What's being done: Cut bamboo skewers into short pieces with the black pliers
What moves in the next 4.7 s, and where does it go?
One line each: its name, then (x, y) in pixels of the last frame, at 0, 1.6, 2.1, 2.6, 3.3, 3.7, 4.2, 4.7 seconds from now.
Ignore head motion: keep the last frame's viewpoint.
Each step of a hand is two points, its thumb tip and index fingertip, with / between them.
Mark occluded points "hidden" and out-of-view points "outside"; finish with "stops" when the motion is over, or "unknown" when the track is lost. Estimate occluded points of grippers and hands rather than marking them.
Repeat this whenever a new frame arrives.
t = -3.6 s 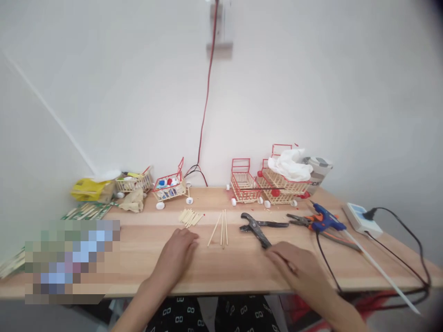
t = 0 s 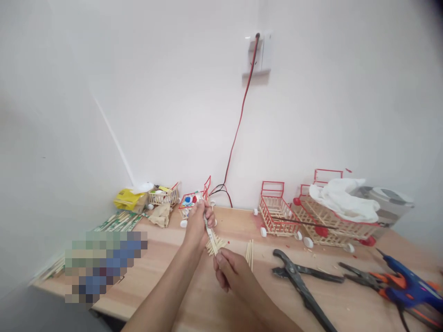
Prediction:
pair of long bamboo sticks: (210, 234) (248, 277) (236, 276) (247, 278) (241, 253) (240, 255) (241, 253) (237, 249)
right hand: (217, 253)/(216, 271) (251, 225)/(251, 238) (245, 227)/(239, 237) (246, 227)/(241, 238) (244, 226)/(240, 229) (243, 229)/(238, 230) (243, 228)/(240, 232) (246, 231)/(249, 220)

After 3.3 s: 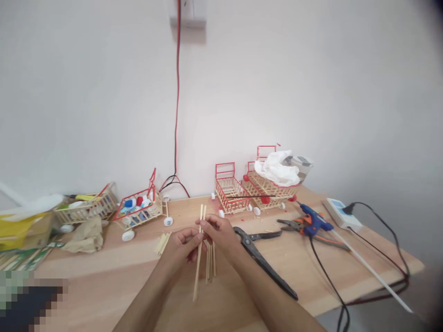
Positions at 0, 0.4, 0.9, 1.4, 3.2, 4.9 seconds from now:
pair of long bamboo sticks: (199, 253) (199, 255) (199, 253) (194, 250) (187, 238) hidden
left hand: (204, 234)/(204, 244) (203, 233)/(205, 245) (205, 234)/(205, 243) (201, 232)/(199, 242) (196, 226)/(191, 227) unknown
right hand: (199, 221)/(196, 225) (199, 224)/(195, 226) (199, 223)/(197, 228) (203, 226)/(205, 211) (290, 202)/(276, 186) (315, 192)/(298, 167)

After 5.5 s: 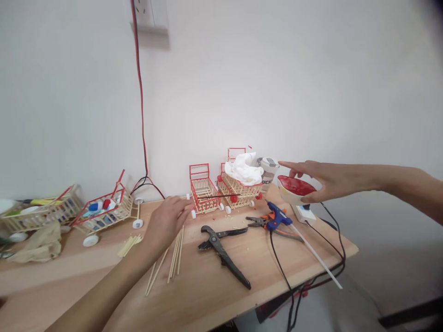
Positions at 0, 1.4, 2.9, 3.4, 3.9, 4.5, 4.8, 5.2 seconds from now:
small bowl of red paint: (298, 188) (206, 187) (205, 193) stops
thin dark red paintbrush: (211, 196) (172, 205) (155, 243) (154, 243) (154, 242) (159, 249) stops
miniature bamboo cart with red wheels: (242, 186) (242, 186) (242, 186) (242, 186) (242, 186) (242, 186) (242, 187) (248, 169)
crumpled white cloth: (244, 169) (244, 169) (244, 169) (244, 169) (244, 169) (244, 169) (244, 169) (248, 150)
left hand: (189, 211)/(192, 206) (170, 206)/(174, 203) (152, 242)/(162, 242) (150, 241)/(161, 239) (156, 231)/(164, 229) (190, 197)/(193, 196) (229, 177)/(228, 178) (241, 161)/(236, 163)
right hand: (302, 197)/(279, 163) (208, 195)/(193, 172) (207, 202)/(194, 186) (207, 204)/(193, 187) (207, 183)/(199, 167) (269, 181)/(267, 172) (261, 187)/(258, 180) (264, 167)/(262, 168)

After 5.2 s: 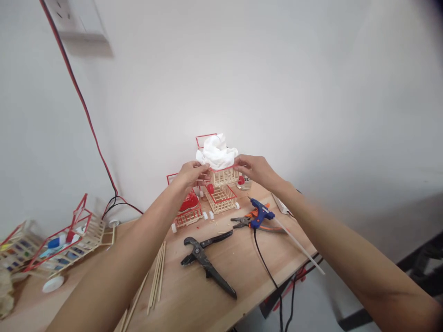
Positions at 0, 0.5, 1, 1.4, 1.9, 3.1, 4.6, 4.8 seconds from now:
small bowl of red paint: (190, 202) (190, 202) (190, 202) (190, 202) (190, 202) (186, 203) (220, 192) (219, 193)
thin dark red paintbrush: (115, 288) (115, 288) (127, 281) (116, 284) outside (146, 274) (145, 283) (145, 283)
miniature bamboo cart with red wheels: (220, 172) (157, 206) (140, 224) (137, 230) (138, 237) (143, 234) stops
crumpled white cloth: (217, 153) (154, 177) (138, 197) (134, 204) (137, 214) (140, 212) stops
left hand: (211, 166)/(207, 169) (143, 192)/(135, 197) (130, 258)/(126, 266) (118, 270)/(110, 282) (76, 300)/(56, 329) (144, 251)/(140, 267) (148, 254)/(144, 271) (148, 255)/(145, 270)
right hand: (234, 169)/(233, 170) (177, 199)/(177, 201) (156, 220)/(155, 220) (151, 226)/(150, 227) (150, 235)/(146, 238) (186, 217)/(170, 191) (224, 200)/(205, 182) (224, 200)/(204, 182)

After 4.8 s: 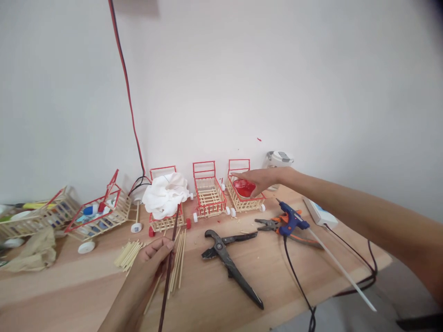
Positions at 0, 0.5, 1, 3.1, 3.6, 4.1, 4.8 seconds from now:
thin dark red paintbrush: (170, 267) (165, 271) (164, 300) (166, 285) (168, 283) (179, 281) (229, 239)
left hand: (175, 241)/(171, 255) (171, 245)/(166, 261) (172, 270)/(162, 285) (170, 266)/(161, 280) (172, 266)/(162, 280) (188, 258)/(176, 276) (232, 215)/(225, 228)
right hand: (253, 197)/(232, 174) (252, 198)/(231, 173) (254, 193)/(237, 166) unknown

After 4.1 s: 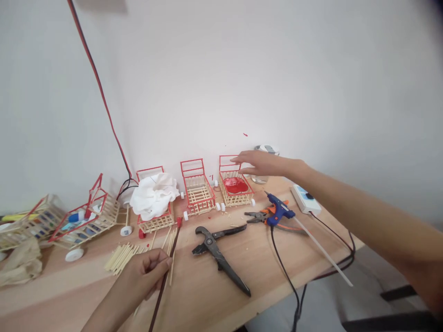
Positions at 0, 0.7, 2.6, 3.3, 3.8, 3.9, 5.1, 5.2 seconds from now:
thin dark red paintbrush: (165, 279) (209, 234) (263, 185) (262, 188) (259, 192) stops
left hand: (175, 257)/(164, 275) (215, 211)/(209, 224) unknown
right hand: (240, 173)/(233, 166) (250, 196)/(248, 191) (264, 184)/(263, 185) (258, 187)/(261, 188) unknown

